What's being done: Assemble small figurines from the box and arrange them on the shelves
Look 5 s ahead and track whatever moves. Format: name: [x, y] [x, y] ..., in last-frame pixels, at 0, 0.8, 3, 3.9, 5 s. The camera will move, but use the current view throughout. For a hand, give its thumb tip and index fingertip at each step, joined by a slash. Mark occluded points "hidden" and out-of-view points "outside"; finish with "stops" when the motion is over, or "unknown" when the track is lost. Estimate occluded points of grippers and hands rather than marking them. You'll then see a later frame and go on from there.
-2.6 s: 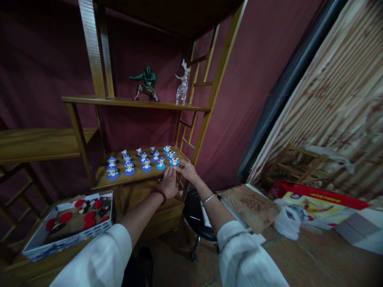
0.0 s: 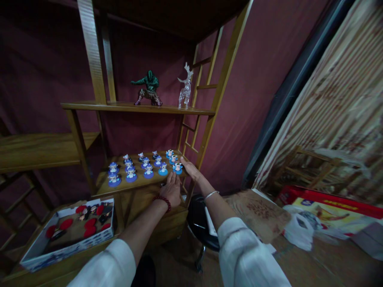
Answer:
right hand: [180, 160]/[175, 162] [178, 174]/[176, 165] [179, 172]/[177, 166] [179, 170]/[176, 165] [184, 174]/[183, 164]

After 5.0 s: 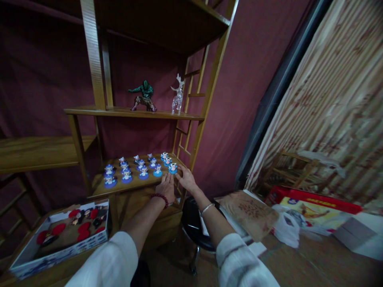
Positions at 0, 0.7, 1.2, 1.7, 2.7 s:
left hand: [172, 196]/[172, 176] [164, 213]/[168, 197] unknown
right hand: [177, 174]/[177, 165] [172, 200]/[166, 194] [129, 235]/[122, 232] [99, 256]/[92, 253] [87, 230]/[81, 231]

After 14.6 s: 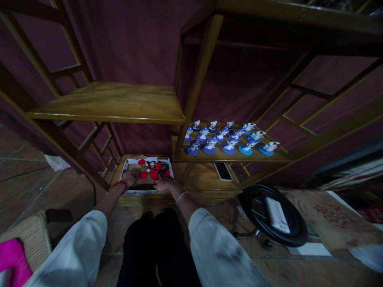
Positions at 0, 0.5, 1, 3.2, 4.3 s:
right hand: [158, 189]/[157, 191] [153, 187]/[154, 186] [153, 186]/[154, 186] [160, 176]/[160, 168] [158, 182]/[157, 175]

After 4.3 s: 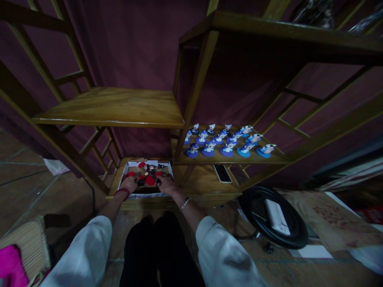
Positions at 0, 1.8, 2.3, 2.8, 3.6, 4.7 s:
small black figurine: [141, 183] hidden hidden hidden [150, 178] [152, 180]
right hand: [158, 185]/[156, 178] [157, 187]/[156, 189] [158, 187]/[156, 176] [156, 185]/[154, 179] [160, 180]/[161, 178] [158, 182]/[160, 180]

